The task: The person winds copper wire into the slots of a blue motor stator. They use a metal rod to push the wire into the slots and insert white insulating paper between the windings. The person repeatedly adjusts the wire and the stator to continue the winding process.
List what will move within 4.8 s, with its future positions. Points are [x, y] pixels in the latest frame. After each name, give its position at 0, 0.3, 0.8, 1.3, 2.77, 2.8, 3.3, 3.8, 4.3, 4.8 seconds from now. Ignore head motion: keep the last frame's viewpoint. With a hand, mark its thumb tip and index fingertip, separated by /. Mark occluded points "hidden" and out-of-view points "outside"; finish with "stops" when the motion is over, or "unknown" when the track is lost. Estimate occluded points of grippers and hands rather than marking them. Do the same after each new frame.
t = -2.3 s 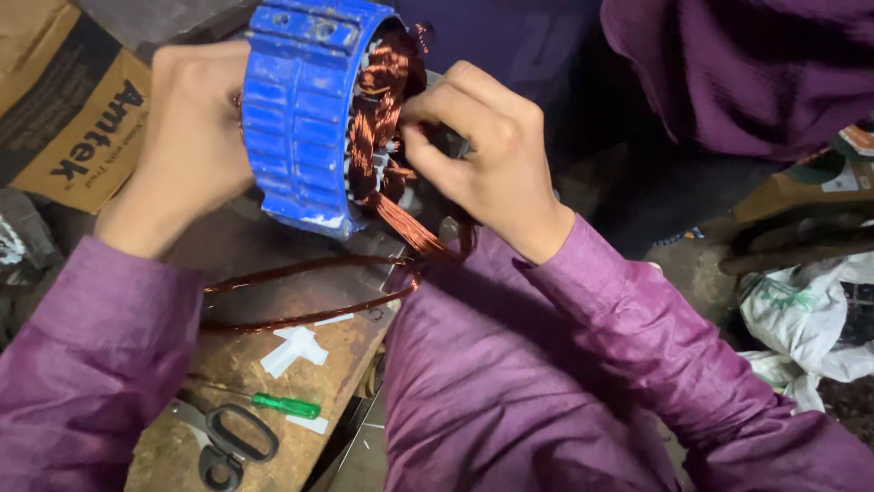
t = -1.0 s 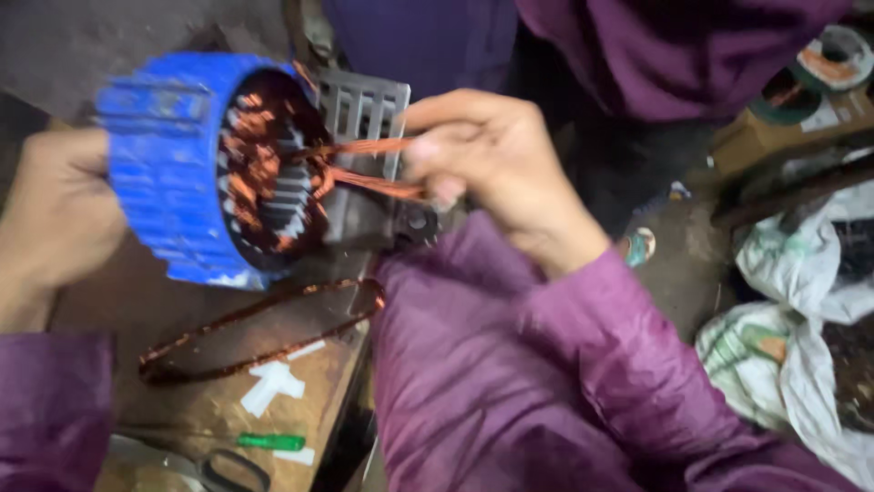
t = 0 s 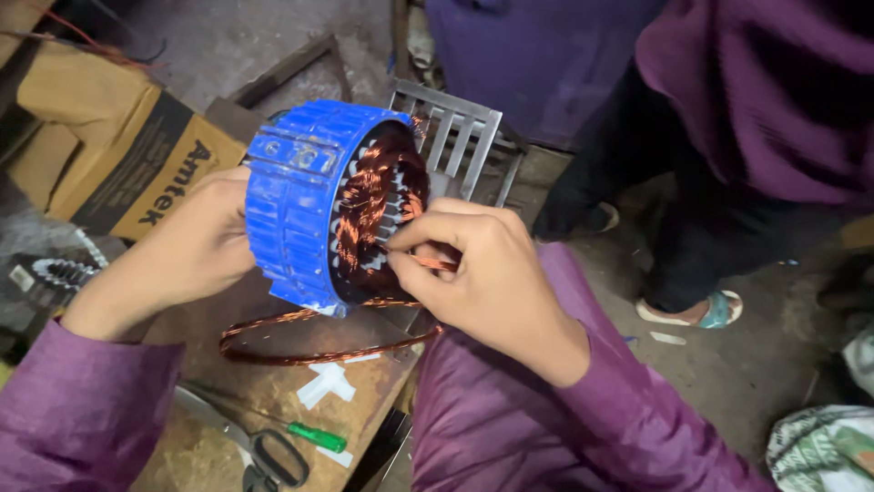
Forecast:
copper wire coil: [426, 253] [424, 259] [421, 254] [447, 251] [403, 237] [402, 237] [398, 248] [392, 248] [404, 241] [396, 257]
left hand: [300, 243]/[316, 221] [299, 243]/[315, 217] [299, 250]/[311, 221] [339, 324]/[312, 265] [326, 202]/[317, 171] [328, 205]/[319, 173] [332, 197]/[321, 187] [332, 197]/[311, 192] [336, 207]/[318, 201] [335, 203]/[314, 201]
right hand: [400, 260]/[395, 244] [399, 263]/[399, 251] [397, 259]/[400, 249] [522, 293]/[509, 283] [404, 215]/[451, 198] [403, 217]/[447, 205] [411, 216]/[411, 201] [410, 219]/[412, 207] stops

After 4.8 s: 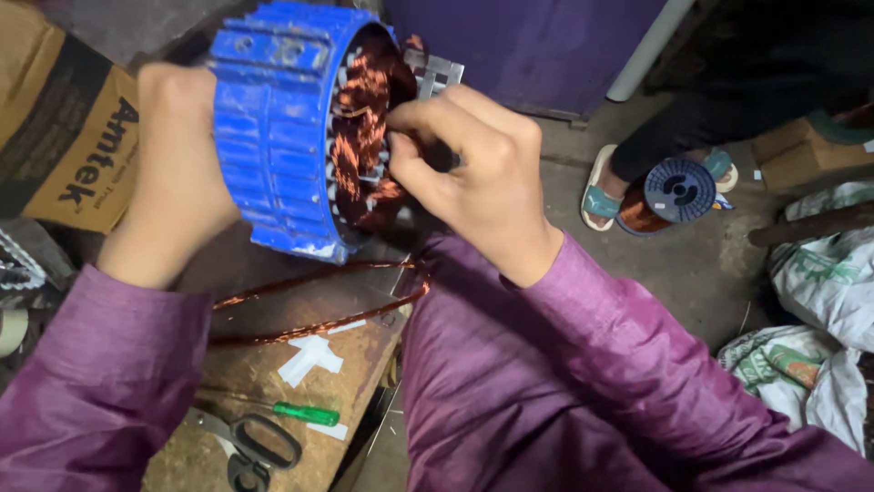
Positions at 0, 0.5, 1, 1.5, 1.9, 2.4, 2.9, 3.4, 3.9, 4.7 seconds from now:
blue motor stator: [307, 130] [327, 129] [309, 132] [320, 130] [320, 130] [320, 130] [331, 117] [330, 114] [326, 103] [284, 127]
copper wire coil: [380, 184] [385, 182] [383, 163] [386, 157] [388, 152] stops
white insulating paper strip: hidden hidden hidden [346, 374] [433, 350] [467, 247] [421, 138] hidden hidden hidden
left hand: [308, 125]/[283, 123] [311, 133]/[295, 124] [279, 147]/[272, 132] [297, 394]/[275, 381] [438, 368]/[427, 349] [374, 321]/[343, 314] [306, 86]/[299, 38] [302, 80]/[302, 57] [273, 82]/[273, 55] [253, 132]/[241, 75]
right hand: [403, 134]/[404, 119] [401, 139]/[407, 117] [393, 116]/[438, 134] [376, 387]/[357, 371] [438, 361]/[428, 339] [482, 265]/[475, 265] [408, 144]/[420, 134] [402, 128]/[411, 117] [397, 129]/[411, 120] [424, 138]/[458, 154]

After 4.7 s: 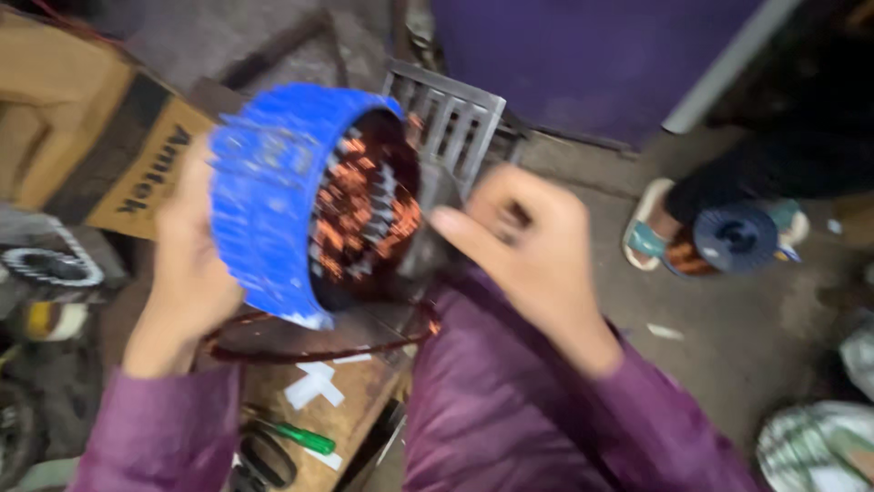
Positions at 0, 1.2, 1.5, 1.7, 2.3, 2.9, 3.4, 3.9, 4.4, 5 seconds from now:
blue motor stator: [311, 202] [346, 200] [353, 213] [361, 190] [344, 200] [343, 190] [351, 189] [361, 208] [361, 213] [331, 220]
copper wire coil: [402, 221] [419, 209] [419, 242] [427, 233] [409, 210] [415, 216] [423, 222] [416, 243] [420, 242] hidden
left hand: [283, 206]/[276, 155] [330, 240]/[343, 205] [316, 245]/[332, 218] [318, 251]/[324, 213] [326, 218]/[339, 162] [347, 233]/[367, 212] [328, 244]/[332, 215] [346, 258]/[346, 218] [335, 271]/[335, 231] [293, 302]/[285, 255]
right hand: [441, 218]/[475, 233] [446, 254]/[416, 225] [425, 265]/[424, 246] [437, 245]/[447, 241] [407, 238]/[428, 211] [416, 246]/[435, 240] [431, 258]/[442, 244] [421, 268]/[423, 258] [424, 271]/[441, 265] [423, 337]/[418, 305]

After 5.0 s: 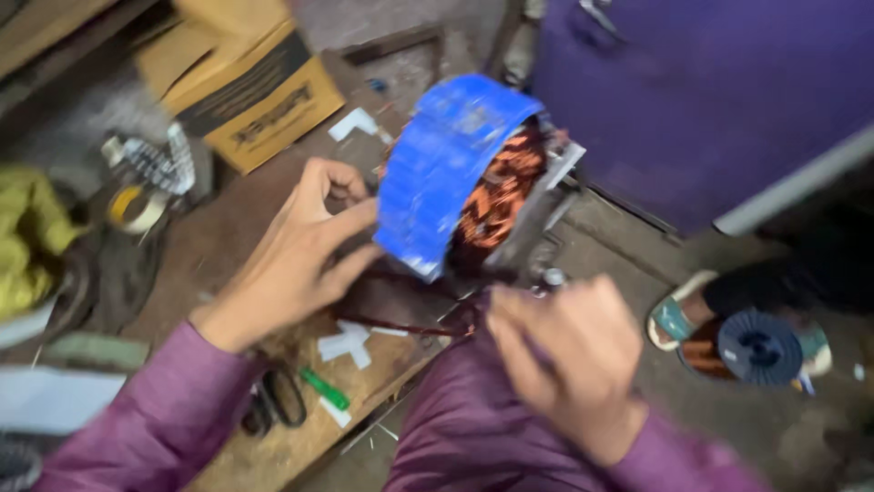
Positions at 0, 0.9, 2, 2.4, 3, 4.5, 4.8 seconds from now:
blue motor stator: [462, 175] [462, 175] [480, 194] [492, 193] [462, 191] [500, 186] [502, 166]
white insulating paper strip: hidden [483, 396] [531, 254] [519, 255] [500, 257] hidden hidden
left hand: [371, 248]/[387, 204] [474, 415]/[471, 393] [420, 279]/[421, 239] [443, 271]/[421, 213] [424, 237]/[413, 196] [471, 110]/[483, 71] [467, 103]/[478, 62]
right hand: [483, 319]/[492, 288] [481, 407]/[484, 384] [528, 261]/[531, 249] [520, 261]/[524, 254] [522, 267]/[519, 256] [582, 270]/[581, 257] [478, 337]/[481, 327]

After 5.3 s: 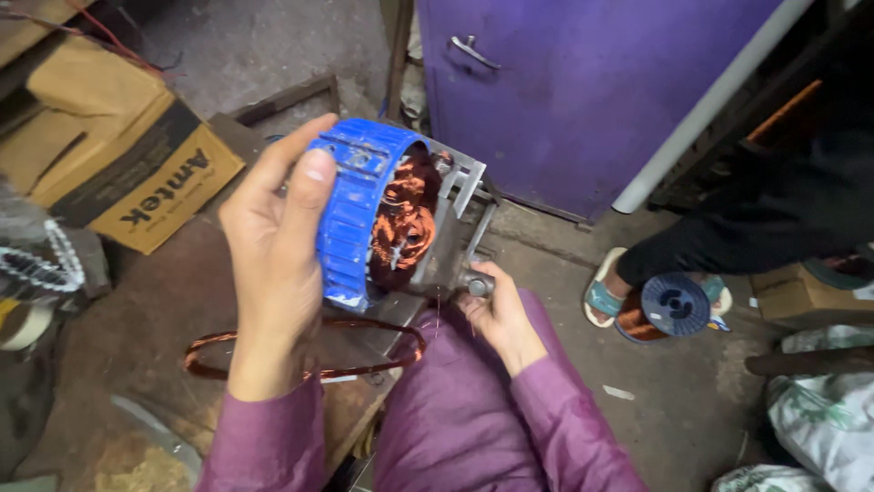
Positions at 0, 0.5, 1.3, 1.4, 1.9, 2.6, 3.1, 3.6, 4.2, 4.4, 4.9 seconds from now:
blue motor stator: [369, 212] [370, 216] [370, 207] [374, 211] [383, 200] [342, 227] [348, 210] [353, 222] [336, 211] [351, 214] [369, 218]
metal vise handle: [477, 287] [483, 287] [480, 278] [479, 277] [477, 270] [477, 270] [477, 270] [477, 270] [477, 270] [478, 272] [472, 310]
left hand: [321, 159]/[333, 122] [321, 161]/[333, 126] [306, 161]/[319, 124] [309, 159]/[321, 123] [328, 154]/[329, 102] [160, 246]/[257, 191] [262, 240]/[284, 195] [265, 248]/[285, 204] [256, 237]/[269, 202] [265, 239]/[283, 203] [272, 261]/[277, 220]
right hand: [485, 267]/[474, 282] [489, 264]/[483, 284] [431, 270]/[450, 311] [451, 239]/[475, 300] [456, 427]/[466, 420] [446, 321]/[434, 335] [463, 339]/[483, 293] [436, 299]/[452, 312] [492, 242]/[497, 191] [478, 276]/[459, 256] [410, 422]/[410, 396]

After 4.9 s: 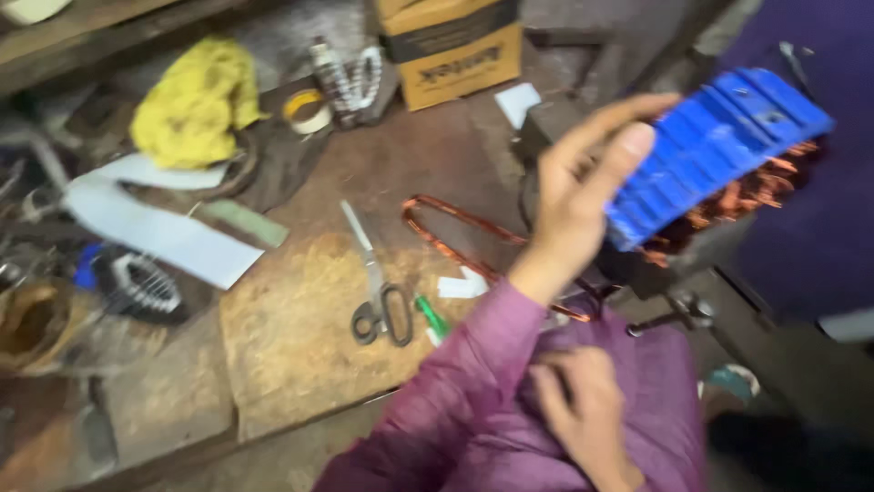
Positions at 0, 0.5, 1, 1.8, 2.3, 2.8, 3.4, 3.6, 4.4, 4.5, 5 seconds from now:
blue motor stator: [717, 164] [649, 174] [671, 164] [659, 159] [665, 161] [645, 163] [658, 172] [651, 166] [626, 154] [626, 158] [676, 186]
green-handled screwdriver: [422, 303] [553, 413] [848, 318] [830, 313] [828, 306] [793, 298] [775, 365] [770, 355] [769, 298] [775, 291] [749, 301]
left hand: [646, 144]/[649, 118] [516, 247]/[507, 228] [637, 265]/[651, 173] [636, 260]/[644, 183] [663, 261]/[659, 177] [633, 273]/[621, 191] [614, 256]/[609, 166] [622, 244]/[595, 165] [597, 202]/[583, 168] [604, 204]/[587, 165] [635, 259]/[613, 185]
right hand: [548, 365]/[563, 346] [589, 449]/[589, 425] outside outside [837, 373]/[845, 329] [825, 407]/[825, 358] outside/[846, 458] [817, 485]/[819, 433] [778, 356]/[768, 332] [760, 333]/[753, 313] [745, 339]/[752, 314]

